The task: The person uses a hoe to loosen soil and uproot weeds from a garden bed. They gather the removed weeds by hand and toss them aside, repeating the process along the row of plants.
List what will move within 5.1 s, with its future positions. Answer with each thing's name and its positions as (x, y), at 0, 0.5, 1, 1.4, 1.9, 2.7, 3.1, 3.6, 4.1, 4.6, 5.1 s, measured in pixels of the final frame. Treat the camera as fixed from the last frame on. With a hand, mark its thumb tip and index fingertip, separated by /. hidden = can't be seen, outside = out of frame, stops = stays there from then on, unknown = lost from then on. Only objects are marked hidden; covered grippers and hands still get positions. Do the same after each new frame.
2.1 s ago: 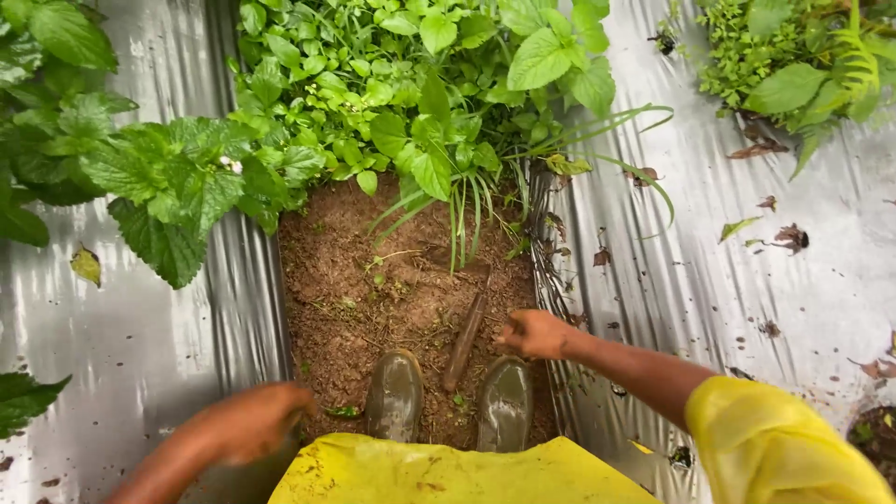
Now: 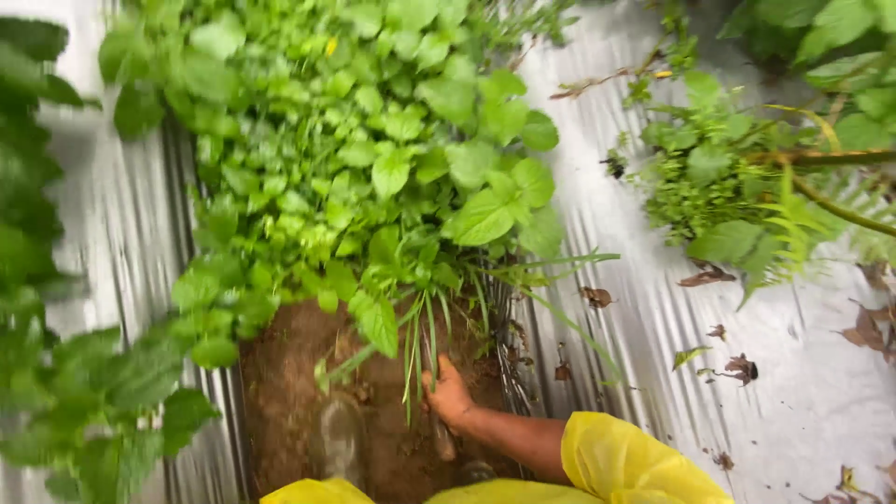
small hoe with wooden handle: (433, 367) (489, 358) (552, 333) (575, 245) (499, 235) (482, 248) (481, 233) (502, 222) (494, 236) (489, 247) (488, 233)
bunch of green weeds: (399, 308) (399, 308) (399, 308) (422, 250) (377, 233) (377, 259) (376, 256) (375, 255) (358, 267) (348, 271) (331, 279)
right hand: (425, 378)/(427, 373) (482, 383)/(502, 366) (528, 360)/(541, 360) (550, 271)/(568, 271) (481, 256)/(495, 256) (472, 267)/(490, 262) (468, 266)/(486, 260) (480, 248)/(498, 245) (480, 272)/(496, 267) (472, 272)/(486, 270) (475, 259)/(484, 258)

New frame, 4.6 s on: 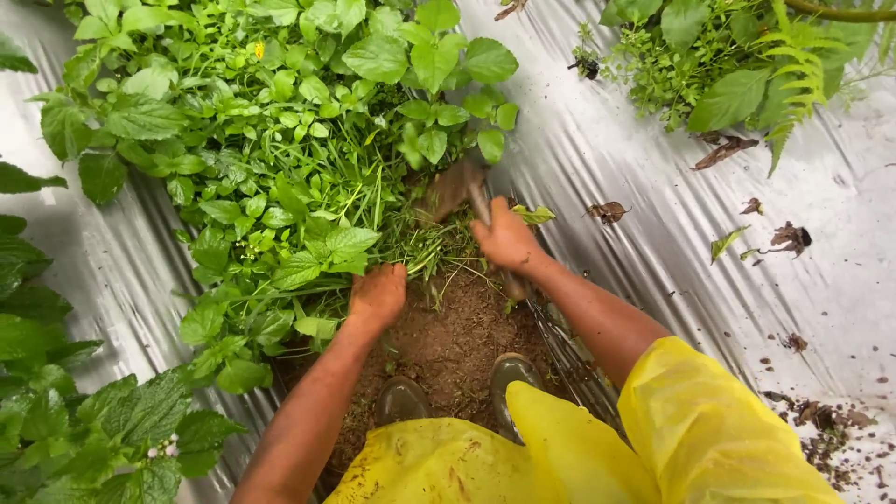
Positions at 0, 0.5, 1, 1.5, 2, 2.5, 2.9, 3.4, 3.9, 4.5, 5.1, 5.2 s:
small hoe with wooden handle: (477, 196) (473, 183) (521, 156) (562, 161) (554, 167) (555, 166) (562, 165) (580, 160) (572, 164) (563, 167) (556, 168) (556, 168)
bunch of green weeds: (357, 266) (341, 278) (394, 274) (440, 251) (400, 298) (460, 256) (445, 282) (480, 258) (417, 303) (462, 265) (427, 291) (436, 274)
left hand: (397, 286)/(396, 283) (368, 304)/(373, 304) (422, 286)/(426, 283) (457, 250)/(481, 222) (391, 300)/(395, 301) (464, 247)/(478, 228) (450, 283)/(450, 285) (502, 258)/(534, 224) (411, 310)/(420, 304) (455, 267)/(495, 226) (422, 295)/(429, 289) (436, 272)/(453, 258)
right hand: (467, 228)/(482, 221) (466, 214)/(477, 210) (509, 194)/(523, 192) (547, 192)/(559, 192) (543, 197)/(555, 197) (543, 197)/(555, 198) (546, 195)/(557, 195) (559, 188)/(570, 187) (553, 195)/(564, 194) (548, 199)/(558, 195) stops

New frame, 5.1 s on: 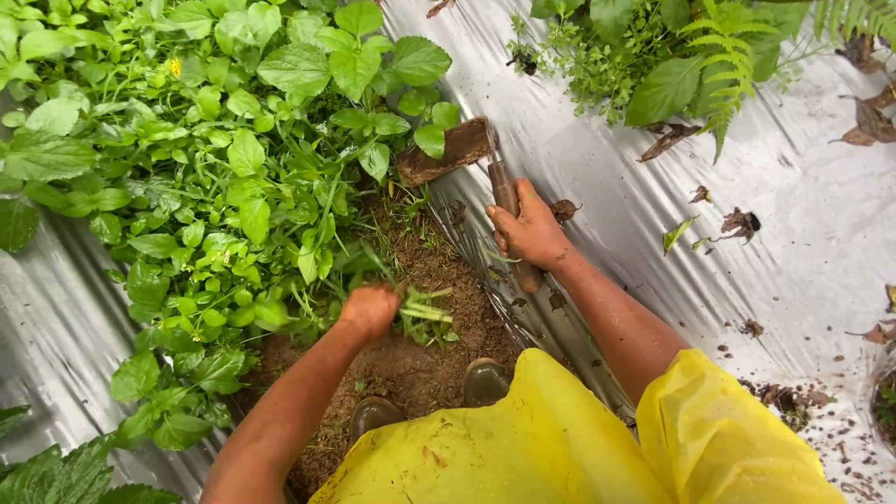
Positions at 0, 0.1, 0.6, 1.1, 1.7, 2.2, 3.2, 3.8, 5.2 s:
small hoe with wooden handle: (498, 172) (498, 172) (454, 176) (374, 204) (386, 194) (371, 263) (415, 209) (403, 234) (392, 245)
bunch of green weeds: (392, 302) (398, 285) (341, 288) (309, 267) (332, 264) (344, 313) (346, 338) (356, 322) (356, 319)
left hand: (385, 309)/(392, 301) (394, 286)/(411, 269) (330, 287)/(336, 281) (325, 253)/(346, 228) (322, 266)/(323, 268) (334, 312)/(336, 315) (349, 335)/(354, 331) (355, 326)/(362, 326) (358, 319)/(359, 319)
right hand: (491, 207)/(502, 203) (490, 208)/(501, 203) (450, 211)/(469, 202) (366, 220)/(376, 221) (374, 223)/(386, 214) (374, 281)/(379, 270) (411, 256)/(424, 242) (402, 265)/(410, 253) (398, 274)/(401, 261)

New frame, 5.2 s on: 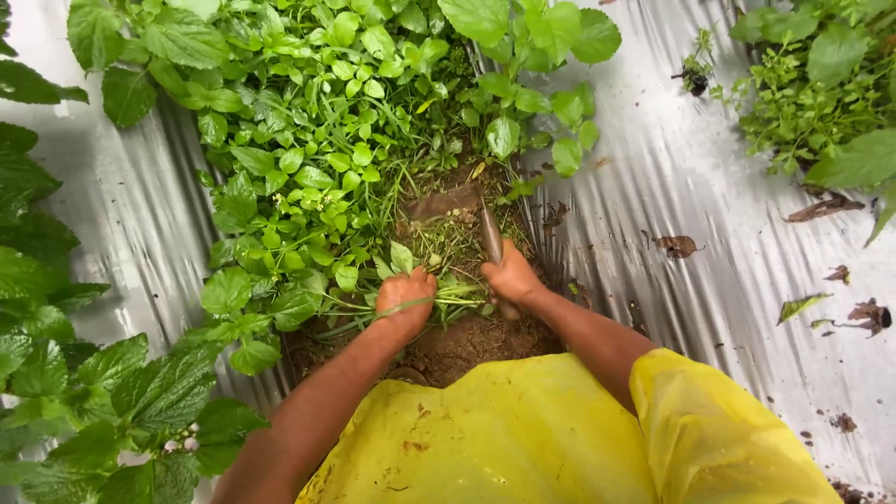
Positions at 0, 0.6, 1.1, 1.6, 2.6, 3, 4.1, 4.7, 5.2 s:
small hoe with wooden handle: (489, 228) (505, 195) (487, 248) (511, 235) (505, 220) (416, 208) (442, 256) (492, 262) (440, 262)
bunch of green weeds: (417, 288) (416, 290) (421, 299) (427, 311) (432, 361) (395, 382) hidden hidden hidden
bunch of green weeds: hidden hidden hidden hidden hidden (324, 283) (377, 244) (362, 274) (340, 289)
left hand: (419, 288)/(421, 290) (422, 298)/(421, 299) (430, 306)/(430, 307) (445, 315)/(446, 314) (490, 359)/(486, 354) (468, 355)/(467, 353) (388, 259)/(400, 238) (365, 273)/(363, 265) (344, 290)/(338, 291)
right hand: (488, 260)/(491, 246) (487, 247)/(494, 236) (497, 283)/(499, 266) (505, 274)/(509, 264) (513, 284)/(524, 257) (377, 244)/(388, 234) (420, 293)/(429, 283) (444, 284)/(457, 281) (412, 297)/(425, 293)

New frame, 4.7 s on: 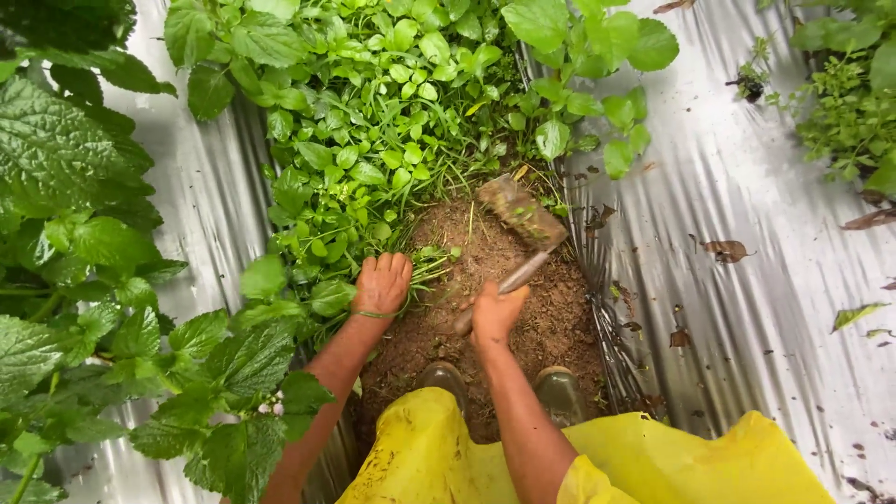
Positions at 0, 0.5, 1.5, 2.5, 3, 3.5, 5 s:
small hoe with wooden handle: (532, 265) (481, 263) (495, 245) (491, 233) (478, 249) (522, 271) (485, 240)
bunch of green weeds: (409, 269) (389, 282) (388, 279) (418, 262) (424, 265) (403, 287) (395, 293)
left hand: (404, 272)/(402, 264) (383, 287)/(378, 288) (372, 292)/(377, 278) (416, 264)/(418, 255) (416, 268)/(428, 254) (387, 282)/(385, 280) (379, 289)/(377, 291)
right hand: (484, 284)/(496, 282) (453, 295)/(465, 292) (466, 275)/(473, 272) (460, 258)/(469, 258) (449, 284)/(456, 287) (483, 298)/(491, 299) (460, 269)/(467, 265)

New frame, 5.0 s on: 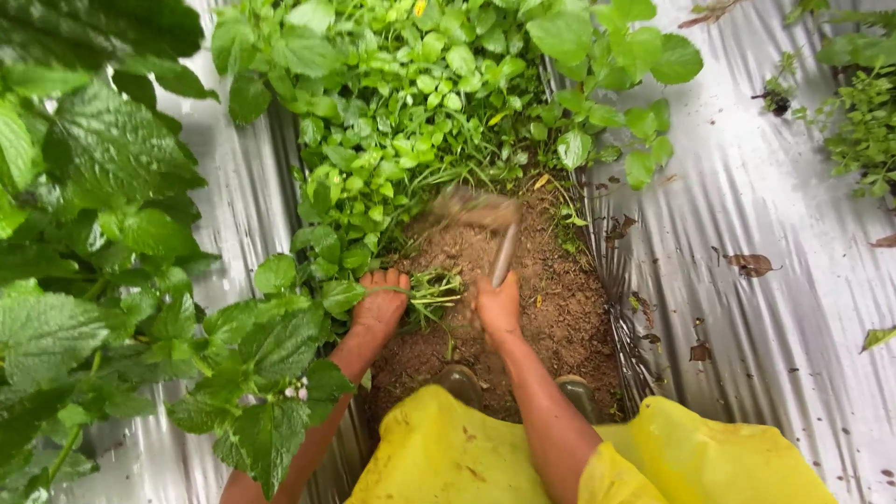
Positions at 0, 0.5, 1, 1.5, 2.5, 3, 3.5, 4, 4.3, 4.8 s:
small hoe with wooden handle: (507, 245) (488, 256) (554, 277) (481, 270) (479, 251) (486, 282) (464, 240) (466, 240) (447, 267) (448, 288)
bunch of green weeds: (417, 293) (421, 291) (420, 308) (413, 329) (405, 302) (414, 301) (403, 303) (404, 306) (394, 297) (405, 302)
left hand: (401, 289)/(398, 291) (399, 289)/(409, 274) (405, 295)/(397, 302) (391, 325)/(389, 329) (383, 309)/(381, 303) (385, 306)/(383, 307) (379, 305)/(377, 301) (379, 316)/(382, 298) (378, 318)/(384, 298) (391, 300)/(401, 271)
right hand: (481, 272)/(487, 269) (465, 296)/(471, 292) (507, 306)/(515, 305) (467, 315)/(476, 311) (452, 296)/(460, 292) (462, 324)/(470, 320) (442, 281)/(450, 277) (437, 279)/(446, 272) (440, 315)/(444, 307) (439, 337)/(443, 330)

